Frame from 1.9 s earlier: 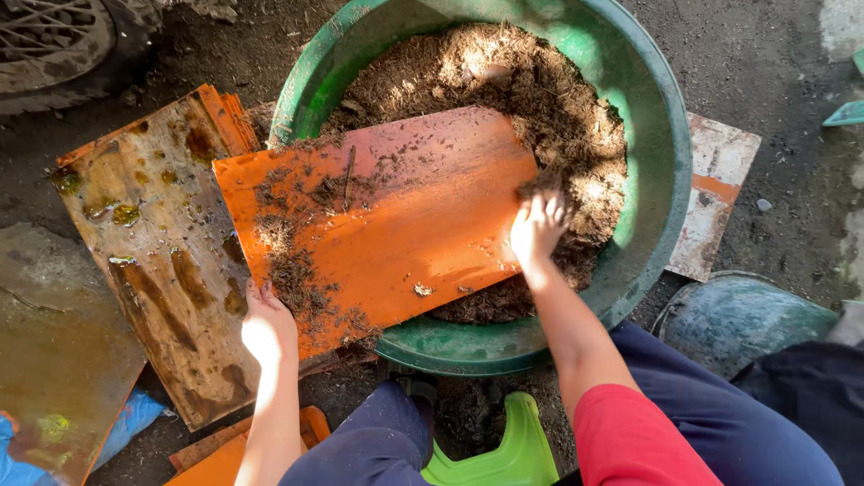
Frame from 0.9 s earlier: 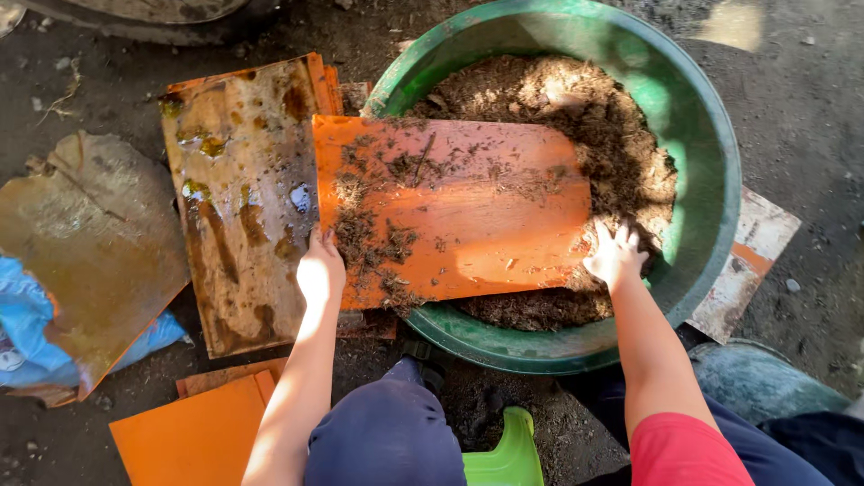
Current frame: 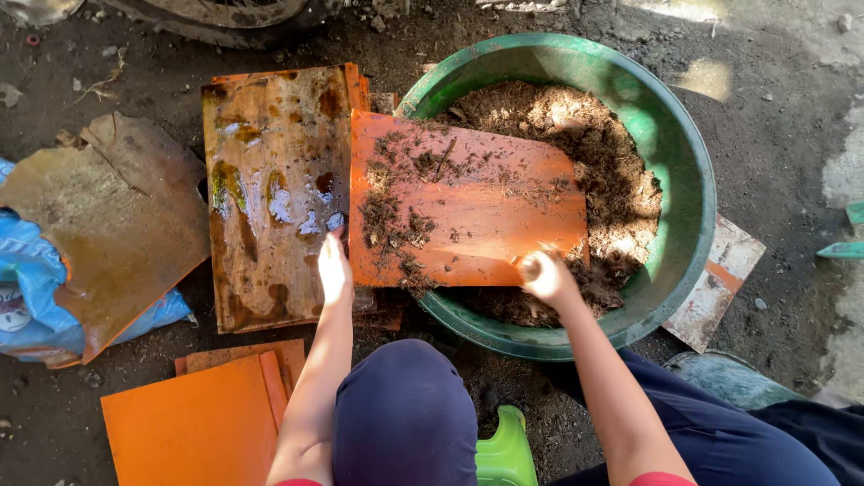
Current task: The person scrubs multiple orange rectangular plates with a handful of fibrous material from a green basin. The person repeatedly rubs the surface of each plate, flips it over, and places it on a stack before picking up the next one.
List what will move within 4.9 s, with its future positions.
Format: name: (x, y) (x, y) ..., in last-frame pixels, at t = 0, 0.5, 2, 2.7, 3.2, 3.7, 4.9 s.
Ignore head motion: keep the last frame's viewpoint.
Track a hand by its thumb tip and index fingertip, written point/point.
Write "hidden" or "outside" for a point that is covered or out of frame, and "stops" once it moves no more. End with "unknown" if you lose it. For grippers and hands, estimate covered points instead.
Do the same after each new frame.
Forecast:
orange rectangular plate: (466, 207) (470, 212) (464, 217) (463, 214) (459, 211) (460, 212) (443, 216)
handful of brown fibrous material: (535, 267) (376, 226) (572, 191) (365, 226) (572, 258) (379, 240) (600, 253)
left hand: (328, 234)/(338, 226) (335, 249)/(349, 243) (349, 262)/(344, 251) (307, 246)/(327, 234) (326, 241)/(329, 232) (308, 245)/(334, 242) (333, 153)/(331, 164)
right hand: (523, 284)/(522, 266) (364, 247)/(350, 223) (557, 183)/(572, 174) (351, 238)/(350, 208) (550, 246)/(569, 242) (357, 266)/(351, 232) (577, 257)/(585, 246)

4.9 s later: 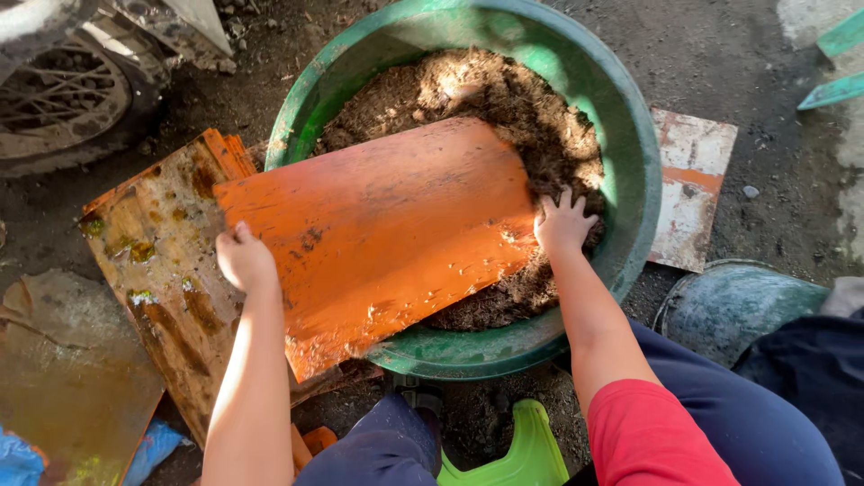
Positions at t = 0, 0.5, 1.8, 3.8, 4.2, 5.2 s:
orange rectangular plate: (385, 236) (330, 264) (348, 255) hidden (342, 230) (374, 234)
handful of brown fibrous material: (563, 203) (473, 201) (353, 265) hidden hidden (553, 243)
left hand: (238, 229)/(244, 239) (169, 288)/(182, 298) (199, 242)/(197, 260) unknown
right hand: (541, 216)/(546, 199) (471, 204)/(478, 193) (339, 286)/(336, 259) (574, 185)/(580, 159) (587, 198)/(592, 175) (535, 256)/(547, 234)

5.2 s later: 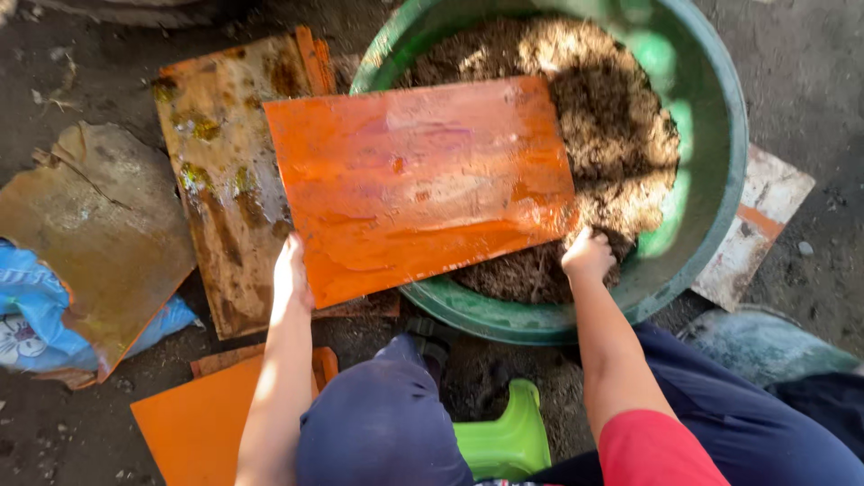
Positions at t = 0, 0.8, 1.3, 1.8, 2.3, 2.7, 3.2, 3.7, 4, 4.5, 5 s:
orange rectangular plate: (425, 182) (434, 184) (431, 186) (432, 190) (438, 189) (440, 189) (436, 197) (429, 188) (427, 186) stops
handful of brown fibrous material: (591, 243) (426, 231) (337, 197) (517, 162) (355, 241) (317, 122) (441, 122) (378, 243) (541, 214) (384, 208) (568, 195)
left hand: (295, 234)/(300, 229) (278, 234)/(309, 204) (282, 237)/(310, 207) (285, 239)/(308, 213) (284, 241)/(313, 215) (295, 254)/(317, 225) (289, 254)/(310, 229) (269, 252)/(295, 229) (290, 252)/(299, 228) (281, 247)/(288, 222) (288, 246)/(286, 225)
right hand: (570, 250)/(588, 233) (402, 268)/(395, 227) (323, 217)/(308, 189) (490, 167)/(507, 143) (358, 248)/(347, 228) (310, 138)/(304, 115) (437, 127)/(441, 106) (370, 263)/(365, 232) (522, 210)/(530, 187) (378, 222)/(361, 184) (551, 189)/(565, 169)

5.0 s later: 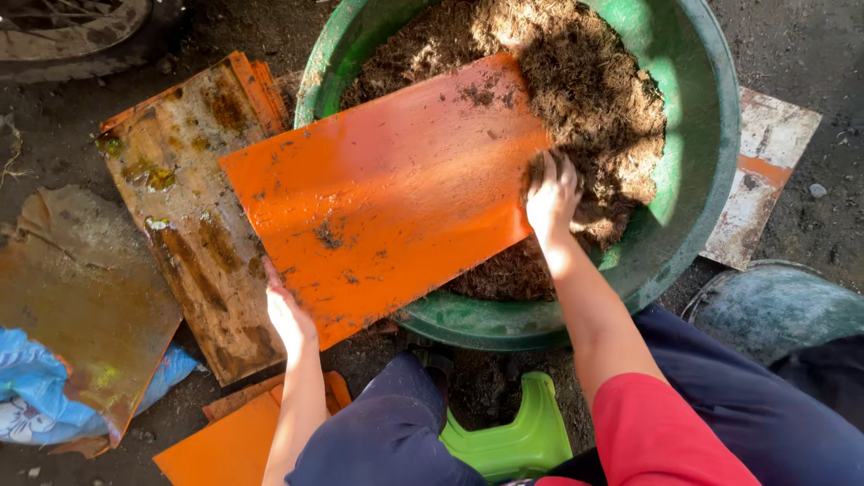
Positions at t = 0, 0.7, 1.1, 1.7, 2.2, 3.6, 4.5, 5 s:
orange rectangular plate: (398, 193) (414, 184) (413, 183) (402, 177) (397, 181) (400, 196) stops
handful of brown fibrous material: (553, 175) (326, 245) (328, 292) (408, 247) (521, 203) (409, 181) (474, 101) (558, 165)
left hand: (269, 285)/(266, 260) (262, 303)/(305, 261) (258, 312)/(293, 268) (299, 268)/(272, 255) (300, 274)/(275, 270) (277, 260)/(264, 252) (275, 233)/(257, 236) (277, 223)/(266, 230)
right hand: (534, 172)/(546, 148) (324, 263)/(300, 251) (331, 318)/(304, 312) (392, 258)/(391, 233) (496, 210)/(500, 192) (394, 207)/(388, 170) (441, 100)/(454, 76) (542, 150)/(561, 149)

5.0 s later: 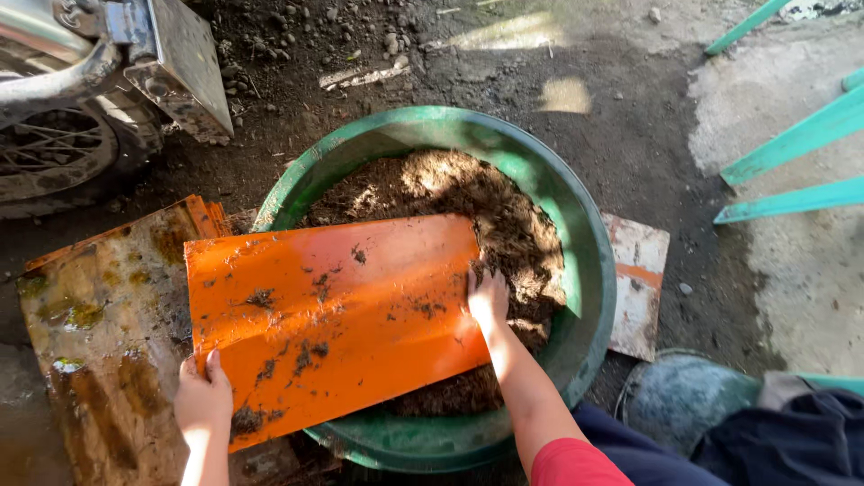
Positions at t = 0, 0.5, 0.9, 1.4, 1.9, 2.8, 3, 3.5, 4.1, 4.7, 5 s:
orange rectangular plate: (340, 321) (336, 313) (344, 313) (340, 311) (313, 329) (347, 310) (335, 309) (339, 300) (362, 294) (366, 305) (363, 303)
handful of brown fibrous material: (486, 279) (376, 346) (479, 286) (324, 334) (383, 210) (373, 346) (488, 342) (514, 336) (452, 357) (456, 272) (421, 295)
left hand: (212, 353)/(198, 362) (212, 349)/(190, 354) (232, 347)/(217, 356) (206, 348)/(186, 343) (161, 372)/(145, 373) (207, 351)/(189, 345) (208, 353)/(201, 353) (209, 361)/(203, 357) (247, 367)/(248, 366) (251, 377)/(241, 376) (245, 383)/(230, 381)
right hand: (471, 267)/(487, 266) (346, 364)/(359, 318) (455, 276)/(471, 261) (297, 353)/(304, 312) (363, 228)/(366, 202) (353, 371)/(357, 331) (463, 334)/(486, 316) (498, 350)/(519, 324) (437, 379)/(449, 352) (431, 278)/(455, 245) (390, 292)/(410, 267)

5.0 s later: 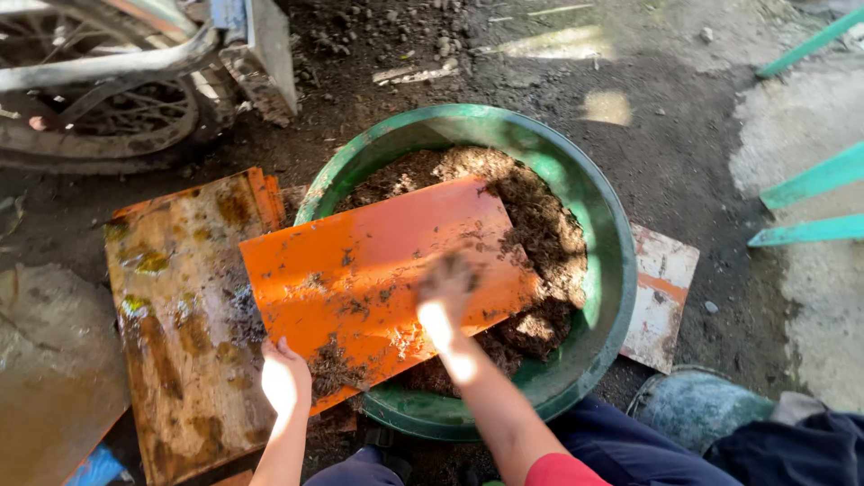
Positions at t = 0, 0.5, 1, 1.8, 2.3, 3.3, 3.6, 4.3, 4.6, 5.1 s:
orange rectangular plate: (391, 283) (377, 289) (412, 277) (417, 274) (422, 277) (416, 280) (414, 276) (404, 279) (407, 278) (397, 277)
handful of brown fibrous material: (447, 279) (514, 244) (365, 329) (285, 280) (281, 240) (391, 306) (305, 338) (431, 280) (331, 245) (501, 257)
left hand: (280, 341)/(266, 338) (269, 342)/(260, 340) (271, 337)/(284, 335) (283, 361)/(298, 337) (275, 365)/(300, 339) (283, 364)/(298, 340) (274, 364)/(286, 340) (303, 355)/(291, 355) (304, 355)/(282, 357) (306, 345)/(291, 349)
right hand: (419, 273)/(439, 253) (487, 239)/(504, 217) (360, 336)/(353, 311) (284, 289)/(265, 268) (276, 259)/(263, 232) (387, 310)/(384, 309) (292, 356)/(279, 325) (425, 284)/(433, 263) (319, 247)/(318, 219) (482, 240)/(502, 230)

